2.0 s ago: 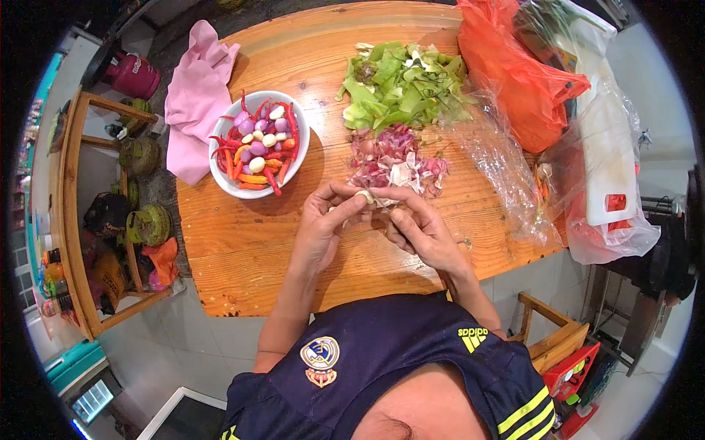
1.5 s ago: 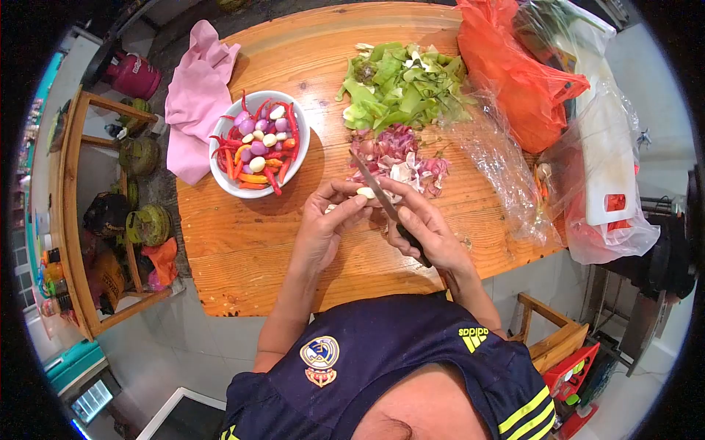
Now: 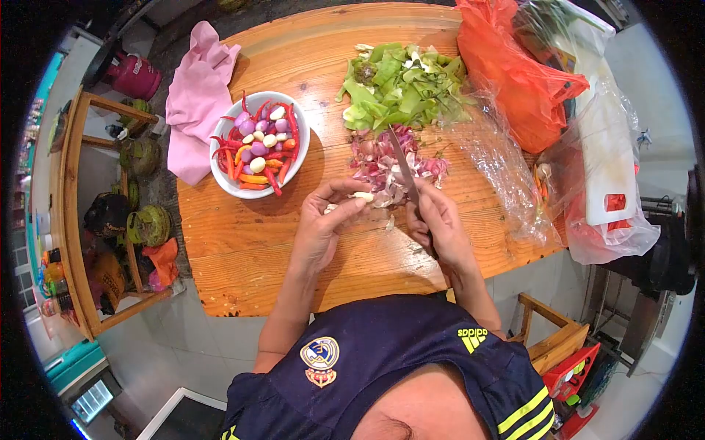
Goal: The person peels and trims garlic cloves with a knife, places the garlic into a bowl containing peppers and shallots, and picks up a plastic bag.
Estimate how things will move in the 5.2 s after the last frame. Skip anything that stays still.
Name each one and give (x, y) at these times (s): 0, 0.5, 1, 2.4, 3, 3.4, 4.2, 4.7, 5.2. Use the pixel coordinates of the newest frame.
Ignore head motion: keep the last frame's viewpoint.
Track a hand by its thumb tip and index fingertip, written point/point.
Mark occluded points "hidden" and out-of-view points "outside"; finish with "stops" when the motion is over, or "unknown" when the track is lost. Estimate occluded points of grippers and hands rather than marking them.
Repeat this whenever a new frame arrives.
kitchen knife with black handle: (411, 187) (408, 199) (421, 192) (409, 218) (409, 194) (403, 201) (425, 191) (380, 215) (377, 216)
garlic clove: (363, 197) (377, 205) (375, 200) (263, 115) stops
garlic clove: hidden hidden hidden hidden (380, 203) (381, 218) (289, 144) stops
garlic clove: hidden hidden hidden (382, 216) hidden hidden (395, 204) hidden hidden
left hand: (359, 203)/(360, 184) (375, 214)/(379, 198) (374, 208)/(375, 193) (325, 177)/(384, 167) (378, 216)/(371, 192) (379, 231)/(377, 206) (362, 209)/(371, 195) (364, 212)/(369, 190) (361, 211)/(366, 197)
right hand: (422, 197)/(398, 181) (387, 206)/(388, 200) (409, 194)/(409, 193) (378, 227)/(387, 208) (389, 213)/(382, 203) (388, 224)/(381, 219) (408, 200)/(390, 196) (388, 229)/(385, 189) (387, 231)/(381, 195)

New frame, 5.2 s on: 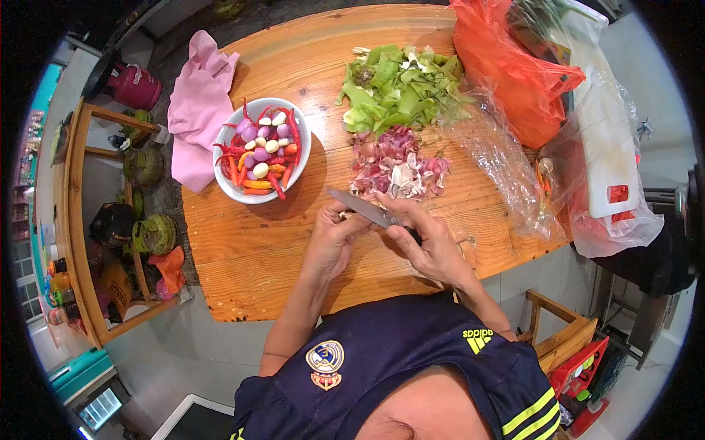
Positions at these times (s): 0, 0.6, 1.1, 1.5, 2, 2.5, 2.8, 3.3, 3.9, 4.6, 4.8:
kitchen knife with black handle: (380, 217) (383, 210) (401, 205) (412, 190) (400, 190) (377, 211) stops
garlic clove: hidden (380, 213) (382, 206) (379, 213) (367, 194) (366, 191) (364, 190) (368, 192) (365, 195) (374, 200) (374, 203)
left hand: (364, 212)/(369, 198) (378, 215)/(382, 204) (370, 210)/(375, 193) (375, 220)/(378, 197) (361, 201)/(361, 179) (356, 201)/(357, 177) (357, 200)/(359, 177) (360, 202)/(362, 178) (362, 206)/(360, 183) (368, 207)/(368, 192) (366, 209)/(366, 198)
right hand: (390, 231)/(383, 196) (391, 221)/(389, 205) (415, 207)/(406, 215) (424, 187)/(414, 198) (408, 195)/(407, 203) (386, 221)/(377, 191) (388, 214)/(375, 192) (390, 217)/(377, 194) (393, 211)/(379, 191) (393, 221)/(379, 187) (394, 219)/(378, 195)

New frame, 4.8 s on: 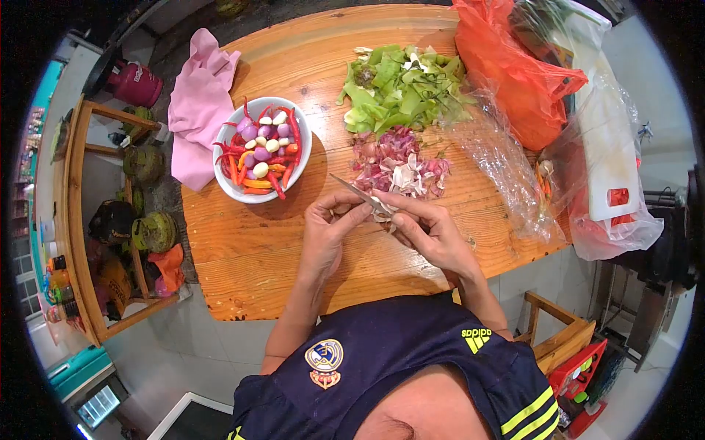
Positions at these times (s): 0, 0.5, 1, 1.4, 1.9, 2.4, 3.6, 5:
kitchen knife with black handle: (379, 207) (395, 210) (397, 206) (388, 210) (398, 197) (374, 216) (392, 212) (392, 212)
left hand: (366, 210)/(366, 199) (368, 211)/(367, 199) (368, 208)/(371, 193) (366, 207)/(359, 187) (360, 201)/(359, 184) (358, 205)/(358, 183) (364, 207)/(362, 192) (367, 210)/(364, 190)
right hand: (394, 220)/(379, 196) (402, 212)/(384, 197) (411, 207)/(387, 189) (390, 218)/(376, 193) (404, 206)/(388, 193) (389, 228)/(379, 192) (397, 211)/(377, 193) (396, 214)/(378, 194)

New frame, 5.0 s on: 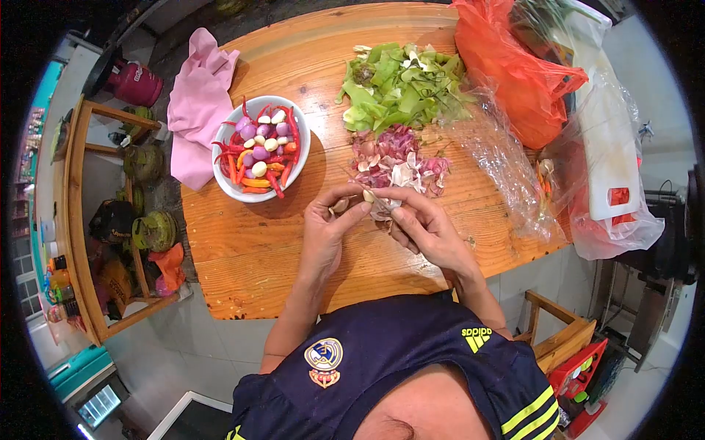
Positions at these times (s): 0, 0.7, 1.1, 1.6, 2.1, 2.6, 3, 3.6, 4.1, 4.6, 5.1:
kitchen knife with black handle: (391, 211) (389, 205) (388, 204) (434, 177) (431, 187) (414, 203) (422, 207) (382, 212) (380, 210) (396, 206) (402, 199)
garlic clove: (368, 196) (368, 195) (369, 196) (258, 156) (288, 158) stops
garlic clove: (339, 206) (342, 206) (342, 208) (344, 201) (346, 193) (387, 204) (387, 198) (379, 197) (383, 203) (381, 210) (382, 214)
left hand: (366, 209)/(362, 188) (360, 203)/(362, 187) (363, 202)/(367, 189) (251, 165)/(248, 145) (342, 190)/(342, 156) (382, 201)/(394, 183) (378, 207)/(381, 190) (368, 204)/(370, 186) (372, 209)/(372, 198) (378, 217)/(381, 199) (382, 226)/(385, 203)
right hand: (395, 213)/(377, 193) (402, 202)/(381, 191) (398, 205)/(379, 190) (417, 193)/(415, 186) (403, 206)/(414, 178) (396, 215)/(401, 201) (401, 211)/(408, 172) (392, 224)/(385, 189) (389, 222)/(385, 198) (412, 210)/(406, 216) (418, 202)/(405, 206)

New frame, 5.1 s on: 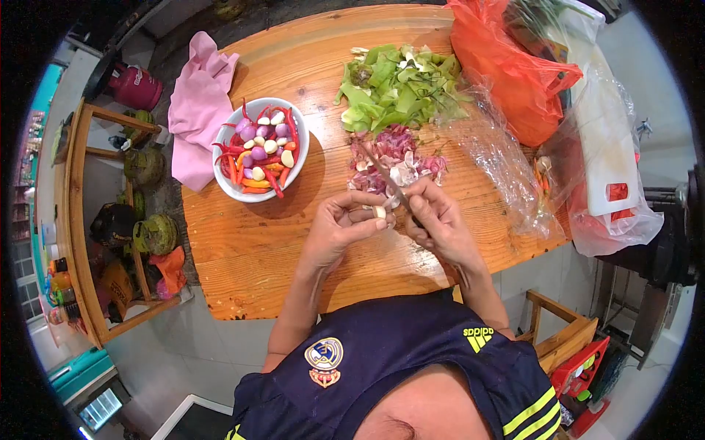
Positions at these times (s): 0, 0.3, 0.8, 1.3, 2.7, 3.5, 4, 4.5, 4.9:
kitchen knife with black handle: (400, 197) (424, 184) (381, 212) (381, 209) (381, 206) (387, 202) (396, 203) (404, 194) (391, 214)
garlic clove: (380, 212) (374, 207) (365, 193) (365, 193) (371, 193) stops
left hand: (380, 224)/(383, 201) (375, 220)/(379, 192) (357, 201)/(359, 178) (358, 202)/(364, 179) (367, 207)/(365, 186) (367, 204)/(362, 185) (363, 206)/(362, 186) (366, 207)/(364, 186) (369, 207)/(369, 191)
right hand: (415, 200)/(403, 203) (427, 181)/(414, 179) (393, 223)/(379, 190) (395, 221)/(378, 200) (392, 219)/(380, 188) (394, 207)/(379, 189) (401, 201)/(384, 182) (409, 195)/(401, 170) (392, 216)/(378, 183)

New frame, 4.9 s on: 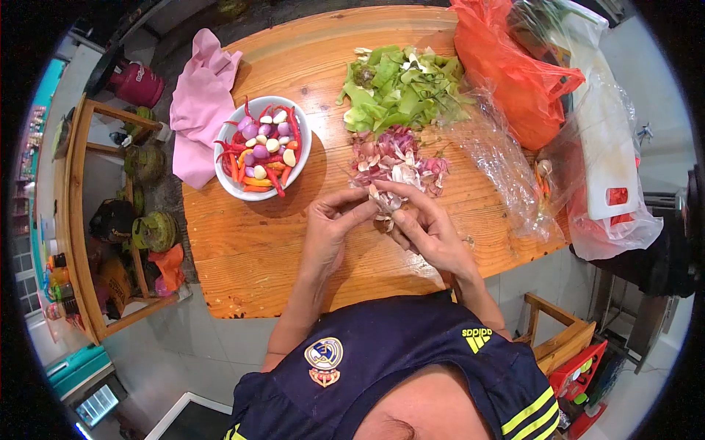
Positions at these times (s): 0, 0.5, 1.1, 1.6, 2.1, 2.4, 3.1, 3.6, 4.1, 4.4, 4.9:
kitchen knife with black handle: (392, 214) (400, 201) (391, 205) (401, 200) (385, 206) (389, 206) (387, 208) (388, 210) (399, 196) (391, 199) (389, 213)
left hand: (371, 207)/(370, 191) (369, 207)/(368, 191) (371, 208)/(372, 192) (366, 200)/(369, 183) stops
right hand: (394, 217)/(380, 183) (412, 200)/(389, 177) (403, 206)/(382, 192) (416, 197)/(392, 178) (393, 211)/(376, 186) (398, 208)/(376, 188) (398, 207)/(382, 183) (392, 209)/(377, 191) (407, 200)/(389, 189) (406, 201)/(394, 176) (394, 216)/(377, 190)

